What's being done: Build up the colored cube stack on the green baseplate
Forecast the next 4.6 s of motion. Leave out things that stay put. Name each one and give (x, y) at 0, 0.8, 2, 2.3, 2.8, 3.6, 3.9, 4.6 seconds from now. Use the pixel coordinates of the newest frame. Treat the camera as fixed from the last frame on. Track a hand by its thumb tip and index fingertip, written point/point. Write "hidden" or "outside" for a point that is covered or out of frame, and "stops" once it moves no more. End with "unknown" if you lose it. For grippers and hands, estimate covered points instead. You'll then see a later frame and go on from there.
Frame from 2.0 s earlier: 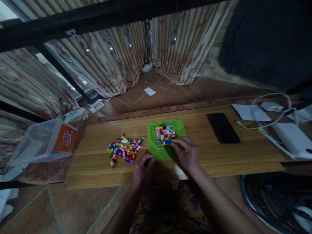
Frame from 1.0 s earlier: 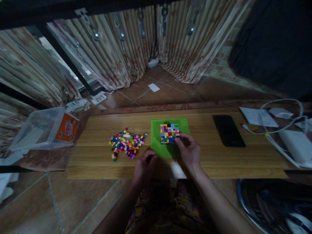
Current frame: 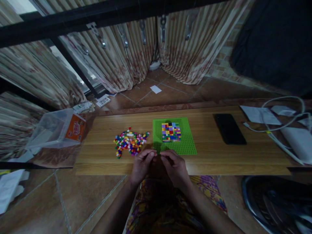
left hand: (155, 153)/(156, 153) (154, 153)/(157, 153) (158, 157)/(160, 155) (158, 157)/(161, 156) (159, 157)/(161, 156) (156, 158)/(158, 156) (137, 155)/(138, 152) (139, 150)/(141, 150)
right hand: (162, 158)/(159, 155) (156, 159)/(154, 157) (179, 137)/(176, 136) (180, 137)/(177, 134) (182, 135)/(182, 133) (177, 134)/(179, 133) (184, 135)/(182, 136) (186, 141)/(184, 139)

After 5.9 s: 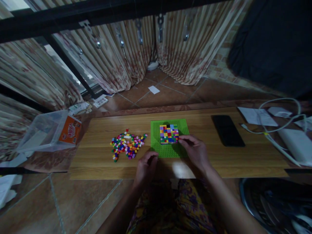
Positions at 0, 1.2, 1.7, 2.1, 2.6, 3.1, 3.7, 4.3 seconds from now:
small lilac cube: hidden hidden hidden hidden hidden hidden (146, 158) (178, 138)
left hand: (156, 158)/(158, 156) (157, 158)/(160, 158) (157, 158)/(160, 158) (132, 168)/(134, 164) (126, 165)/(128, 161) (130, 163)/(131, 160) (132, 162)/(133, 157) (132, 161)/(132, 158)
right hand: (180, 140)/(178, 139) (178, 137)/(179, 137) (180, 136)/(179, 138) (169, 153)/(167, 152) (133, 159)/(133, 158) (139, 159)/(137, 160) (149, 157)/(145, 159) (181, 141)/(178, 141)

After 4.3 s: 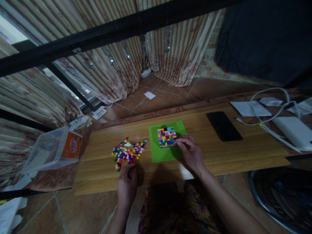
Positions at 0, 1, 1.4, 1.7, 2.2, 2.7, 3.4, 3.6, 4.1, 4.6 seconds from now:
long white brick: (128, 144) (128, 144) (128, 144) hidden hidden hidden (135, 146) (161, 130) stops
left hand: (134, 169)/(135, 166) (134, 170)/(135, 166) (129, 173)/(116, 166) (137, 169)/(116, 159) (137, 163)/(120, 151) (128, 160)/(112, 153) (123, 158)/(114, 152) (123, 157)/(116, 152) stops
right hand: (178, 142)/(176, 143) (185, 141)/(183, 140) (146, 166)/(144, 156) (131, 149)/(134, 139) (127, 147)/(124, 144) (128, 146)/(126, 148) (138, 146)/(136, 148) (163, 130)/(160, 130) (165, 126)/(163, 128) (164, 127)/(163, 129)

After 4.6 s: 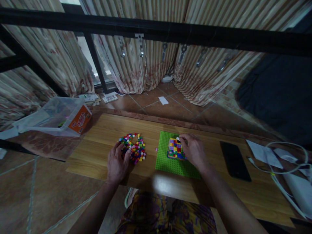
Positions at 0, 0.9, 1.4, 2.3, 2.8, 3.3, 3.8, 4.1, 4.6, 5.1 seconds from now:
long white brick: (178, 138) (177, 141) (171, 140) stops
left hand: (129, 151)/(125, 144) (130, 152)/(126, 145) (130, 152)/(126, 146) (131, 152)/(127, 145) (128, 152)/(126, 146) (123, 152)/(124, 146) (123, 151)/(124, 147) (124, 151)/(123, 147) stops
right hand: (181, 138)/(178, 139) (180, 146)/(175, 139) (172, 144)/(171, 140) (171, 145)/(170, 140) (170, 144)/(170, 137) (145, 161)/(142, 162) (145, 164)/(143, 165) (160, 171)/(160, 169) (185, 143)/(181, 142) (176, 138)/(173, 131)

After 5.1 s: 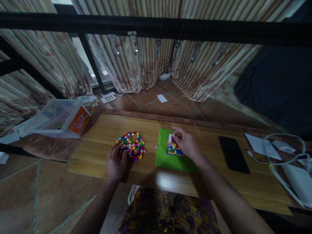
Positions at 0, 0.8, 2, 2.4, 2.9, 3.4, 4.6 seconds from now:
small pink cube: (156, 147) (156, 147) hidden (168, 147) (174, 136) stops
right hand: (174, 135)/(171, 128) (173, 136)/(169, 131) (154, 148)/(149, 151) (170, 148)/(165, 148) (177, 135)/(172, 128) (174, 135)/(173, 126) (176, 135)/(174, 128)

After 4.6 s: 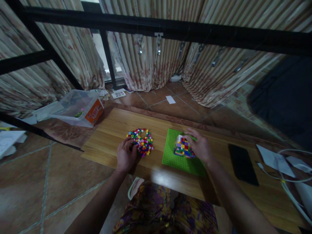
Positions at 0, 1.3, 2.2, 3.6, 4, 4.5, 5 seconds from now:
small yellow cube: hidden hidden hidden (142, 131) (150, 136) (183, 139) (182, 140)
right hand: (186, 136)/(185, 129) (188, 143)/(184, 142) (185, 137)/(184, 137) (145, 130)/(146, 130) (153, 136)/(149, 137) (184, 139)/(184, 140) (184, 140)/(181, 140)

